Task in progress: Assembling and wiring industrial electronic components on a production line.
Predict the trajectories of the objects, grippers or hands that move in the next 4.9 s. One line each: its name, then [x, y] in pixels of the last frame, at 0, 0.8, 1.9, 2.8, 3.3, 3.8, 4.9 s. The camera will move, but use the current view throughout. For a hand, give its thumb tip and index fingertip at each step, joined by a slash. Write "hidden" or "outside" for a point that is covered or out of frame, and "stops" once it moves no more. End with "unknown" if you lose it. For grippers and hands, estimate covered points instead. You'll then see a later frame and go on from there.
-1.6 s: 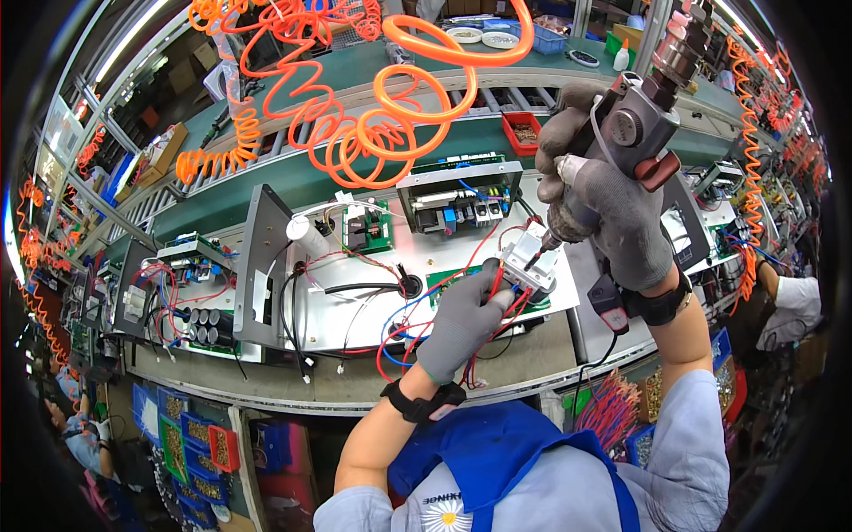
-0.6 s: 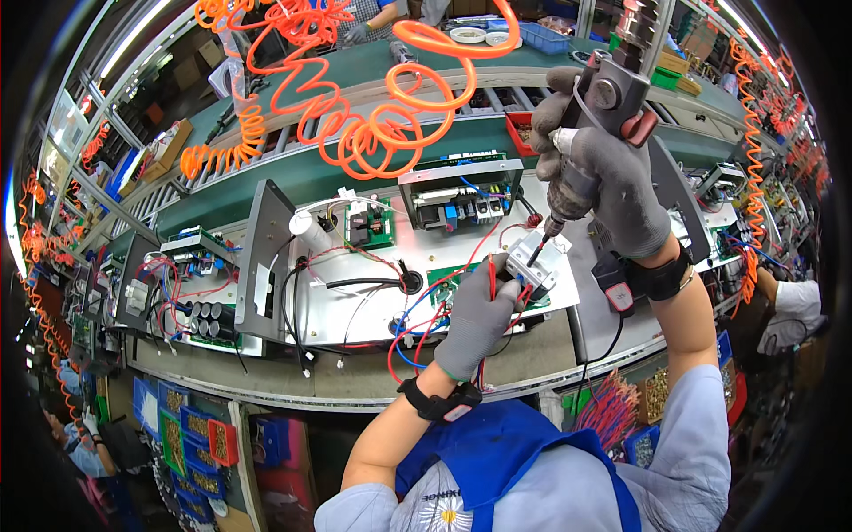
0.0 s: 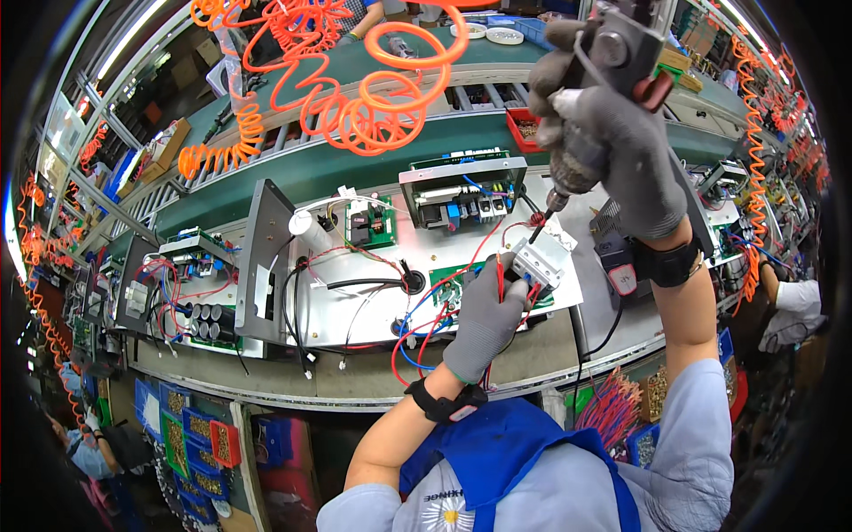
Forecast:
pneumatic screwdriver: [604, 90] [614, 126] [583, 114] [585, 113] [695, 130] [672, 411] hidden
white circuit breaker with bracket: [542, 259] [542, 261] [541, 249] [549, 258] [547, 257] [457, 382] [282, 130]
metal chassis with circuit boards: [402, 265] [402, 265] [402, 265] [402, 265] [402, 265] [402, 265] [376, 257]
left hand: [521, 285]/[517, 261] [495, 301]/[501, 294] [563, 287]/[505, 247] [556, 289]/[523, 257] [556, 292]/[524, 254] [403, 428]/[394, 343] [286, 162]/[294, 162]
right hand: [579, 103]/[551, 46] [583, 136]/[562, 79] [555, 121]/[531, 71] [553, 129]/[531, 94] [692, 115]/[651, 85] [661, 420]/[670, 413] [487, 270]/[517, 254]

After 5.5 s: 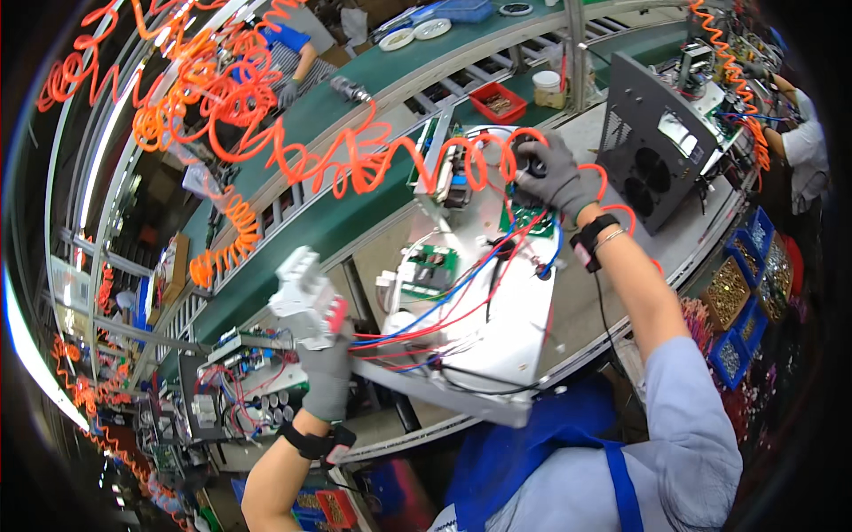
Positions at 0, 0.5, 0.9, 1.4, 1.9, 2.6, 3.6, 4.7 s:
white circuit breaker with bracket: [307, 301] [317, 177] [552, 168] [532, 193] [514, 233] [509, 277] [465, 344] [450, 351]
metal chassis with circuit boards: [473, 279] [469, 283] [469, 283] [469, 283] [469, 283] [469, 283] [469, 283] [467, 307]
left hand: [337, 326]/[328, 310] [349, 225]/[337, 200] [497, 181]/[500, 146] [480, 205]/[475, 173] [468, 221]/[459, 193] [466, 282]/[474, 268] [350, 277]/[353, 263] [401, 336]/[399, 346]
right hand: [521, 177]/[524, 154] [558, 338]/[555, 307] [523, 364]/[527, 353] [445, 362]/[448, 355] [353, 352]/[364, 335] [517, 305]/[512, 289] [464, 339]/[470, 309] [460, 348]/[457, 318]

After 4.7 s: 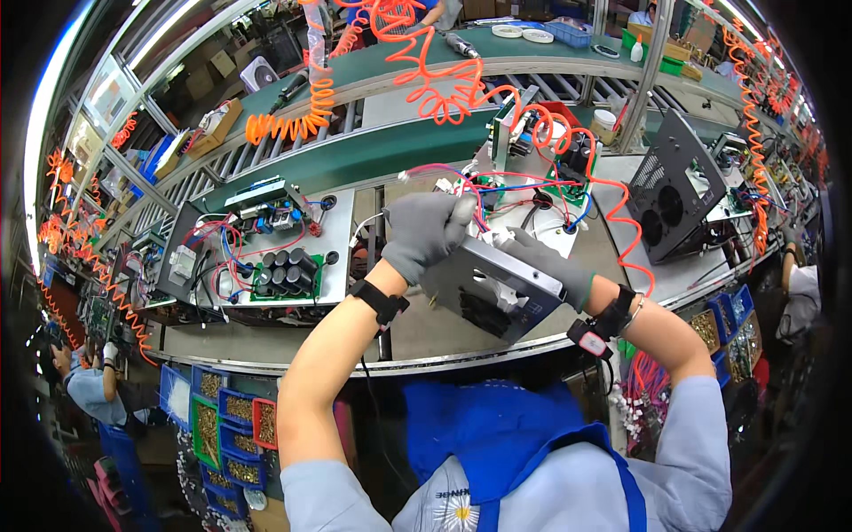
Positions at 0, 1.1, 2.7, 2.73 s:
white circuit breaker with bracket: [498, 242] [501, 268] hidden hidden
metal chassis with circuit boards: [516, 219] [551, 202] [531, 198] [533, 197]
left hand: [474, 204]/[456, 223] [421, 216]/[416, 210] [471, 198]/[457, 195] [480, 193]/[464, 184]
right hand: [506, 243]/[501, 231] [550, 275]/[546, 248] [733, 370]/[726, 356] [729, 362]/[722, 350]

